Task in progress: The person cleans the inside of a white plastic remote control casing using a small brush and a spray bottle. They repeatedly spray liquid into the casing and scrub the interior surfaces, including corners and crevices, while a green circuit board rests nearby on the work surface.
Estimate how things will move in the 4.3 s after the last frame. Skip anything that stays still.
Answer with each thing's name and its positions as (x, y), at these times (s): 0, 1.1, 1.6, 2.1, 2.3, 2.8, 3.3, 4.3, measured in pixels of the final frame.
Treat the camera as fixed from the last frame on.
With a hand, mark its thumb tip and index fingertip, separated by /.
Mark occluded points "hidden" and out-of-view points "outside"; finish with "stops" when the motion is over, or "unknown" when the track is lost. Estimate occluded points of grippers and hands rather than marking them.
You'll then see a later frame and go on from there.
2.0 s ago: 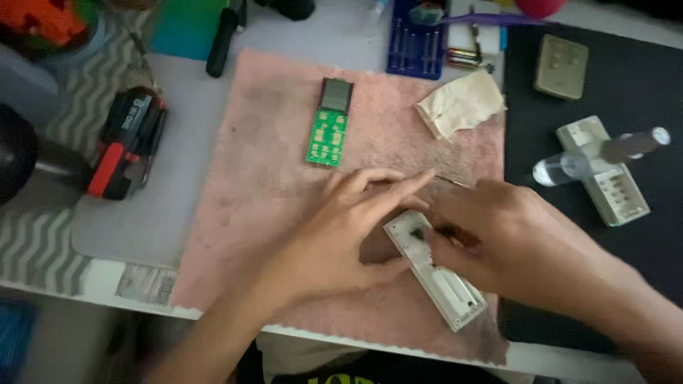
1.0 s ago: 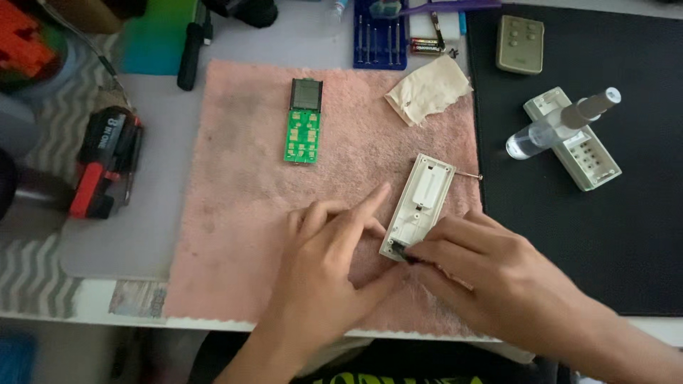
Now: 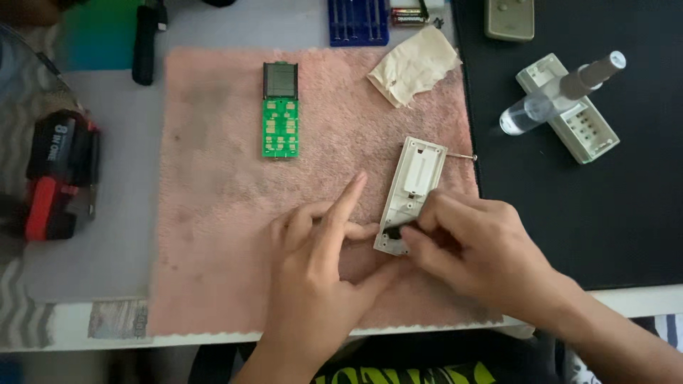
small black brush: (401, 230) (411, 217) (413, 215) (414, 210) (412, 213) (414, 213) (411, 203) (409, 211)
left hand: (405, 260)/(359, 179) (417, 261)/(361, 178) (417, 258)/(361, 180) (413, 261)/(357, 178) (414, 259)/(359, 179) (413, 255)/(360, 182) (412, 257)/(377, 197) (393, 257)/(445, 121)
right hand: (405, 236)/(441, 246) (413, 222)/(447, 234) (416, 218)/(446, 231) (417, 208)/(454, 225) (417, 213)/(450, 232) (414, 214)/(437, 232) (414, 205)/(449, 225) (406, 221)/(435, 234)

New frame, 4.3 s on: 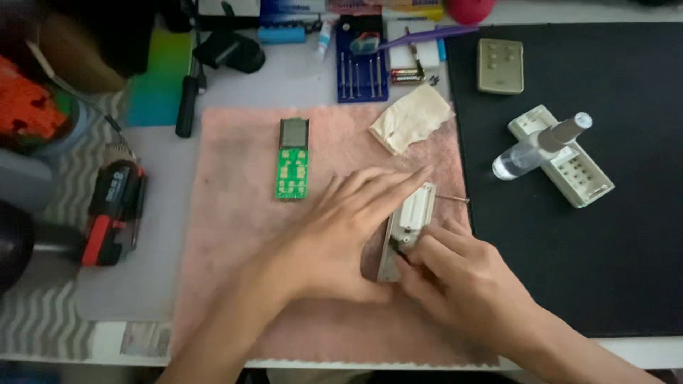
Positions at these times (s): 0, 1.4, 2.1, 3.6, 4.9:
white remote back casing: (407, 231) (384, 244) (384, 246) (383, 247) (382, 239)
small black brush: (400, 251) (406, 269) (416, 253) (392, 226) (381, 211)
left hand: (386, 293)/(428, 172) (416, 290)/(355, 203) (429, 292)/(353, 199) (433, 299)/(348, 198) (348, 233)/(351, 201)
right hand: (397, 260)/(424, 273) (408, 274)/(432, 292) (422, 257)/(447, 273) (400, 229)/(429, 243) (383, 218)/(407, 232)

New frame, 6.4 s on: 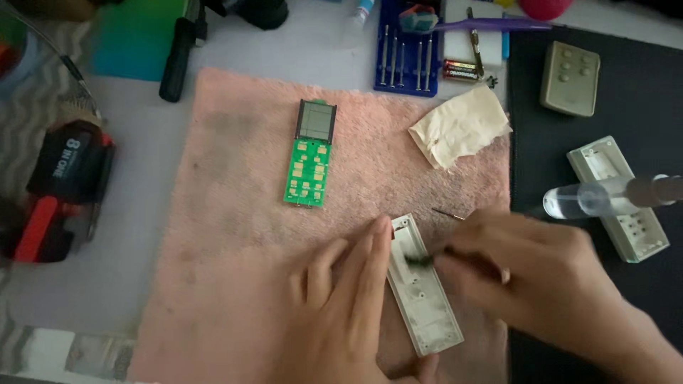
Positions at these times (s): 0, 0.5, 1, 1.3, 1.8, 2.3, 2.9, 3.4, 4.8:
white remote back casing: (419, 285) (417, 288) (413, 290) (413, 291) (398, 301) (401, 271) (418, 294) (419, 293) (430, 299)
small black brush: (427, 260) (428, 261) (403, 237) (405, 239) (396, 280) (386, 270) (417, 232) (387, 238) (456, 252)
left hand: (443, 343)/(385, 223) (424, 361)/(386, 223) (420, 363)/(380, 226) (426, 363)/(381, 222) (452, 372)/(370, 225) (453, 368)/(363, 223) (450, 367)/(365, 219) (440, 365)/(359, 221) (456, 365)/(378, 232)
right hand: (440, 270)/(446, 253) (440, 261)/(489, 269) (416, 240)/(424, 236) (418, 247)/(463, 255) (403, 284)/(440, 307) (383, 280)/(412, 297) (420, 242)/(444, 261) (407, 242)/(403, 237) (459, 251)/(477, 266)

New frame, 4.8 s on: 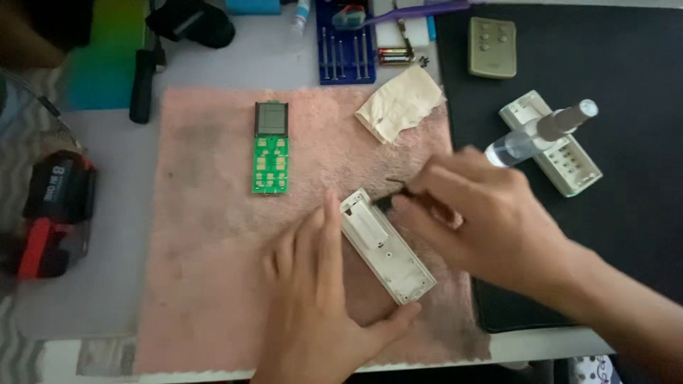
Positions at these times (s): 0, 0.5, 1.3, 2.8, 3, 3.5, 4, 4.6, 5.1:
white remote back casing: (385, 249) (388, 259) (383, 258) (361, 250) (371, 261) (368, 277) (367, 277) (363, 271) (352, 210)
small black brush: (392, 199) (431, 208) (438, 250) (453, 240) stops
clear spray bottle: (536, 135) (536, 135) (536, 135) (501, 166) (459, 223) (413, 247) (410, 245) (421, 243) (412, 266)
left hand: (420, 304)/(329, 196) (424, 328)/(360, 205) (371, 249)/(369, 212) (334, 226)/(331, 195) (350, 234)/(344, 196) (361, 251)/(355, 203) (361, 251)/(353, 206) (353, 247)/(343, 200) (307, 238)/(290, 234)
right hand: (400, 201)/(418, 211) (437, 209)/(472, 226) (434, 257)/(433, 242) (480, 184)/(549, 116) (431, 249)/(436, 186) (389, 275)/(368, 231) (389, 272)/(367, 225) (399, 273)/(378, 216) (390, 291)/(388, 238)

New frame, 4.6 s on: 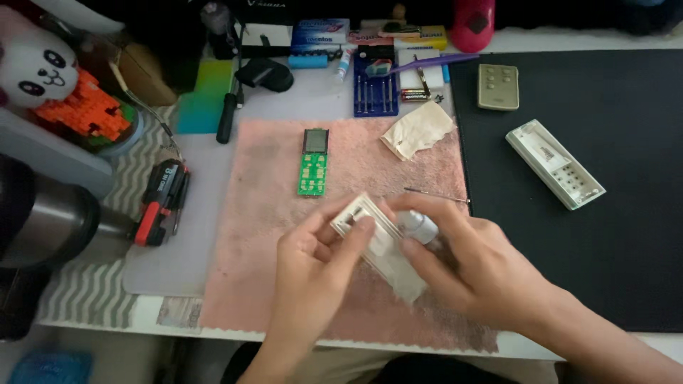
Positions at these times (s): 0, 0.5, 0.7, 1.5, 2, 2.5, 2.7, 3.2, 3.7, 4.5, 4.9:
white remote back casing: (379, 247) (374, 205) (381, 207) (376, 210) (378, 207) (375, 229) (377, 222) (362, 226) stops
small black brush: (457, 233) (457, 233) (457, 233) (457, 233) (457, 233) (457, 233) (457, 233) (442, 209) (380, 184) (363, 184) (359, 183)
clear spray bottle: (429, 235) (424, 258) (418, 256) (415, 258) (505, 194) (521, 149) stops
left hand: (370, 225)/(366, 195) (338, 224)/(325, 222) (349, 235)/(335, 231) (347, 231)/(338, 227) (352, 234)/(346, 221) (361, 230)/(361, 197) (361, 221)/(350, 189) (356, 212)/(352, 195) stops
right hand: (406, 249)/(392, 205) (402, 271)/(401, 226) (395, 263)/(393, 225) (396, 267)/(392, 233) (496, 199)/(491, 154) (535, 151)/(569, 98) (535, 197)/(527, 192) (449, 223)/(437, 205) (389, 193)/(385, 182) (376, 196)/(370, 189) (373, 194)/(369, 191)

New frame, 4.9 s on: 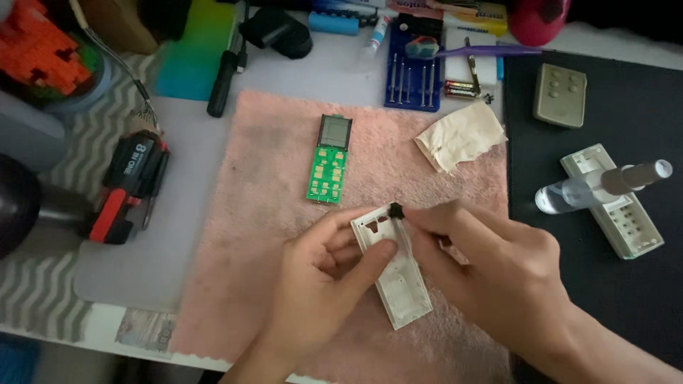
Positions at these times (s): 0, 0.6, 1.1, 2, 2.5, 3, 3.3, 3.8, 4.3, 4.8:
small black brush: (403, 214) (407, 228) (408, 229) (425, 220) (408, 237) (419, 211) (418, 211) (419, 214) (417, 215) (410, 208)
right hand: (415, 226)/(411, 223) (419, 241)/(419, 236) (418, 241)/(425, 246) (429, 224)/(421, 215) (407, 257)/(404, 240) (426, 217)/(416, 205) (424, 215)/(414, 202) (415, 216)/(414, 206) (418, 216)/(415, 208) (407, 211)/(401, 205)

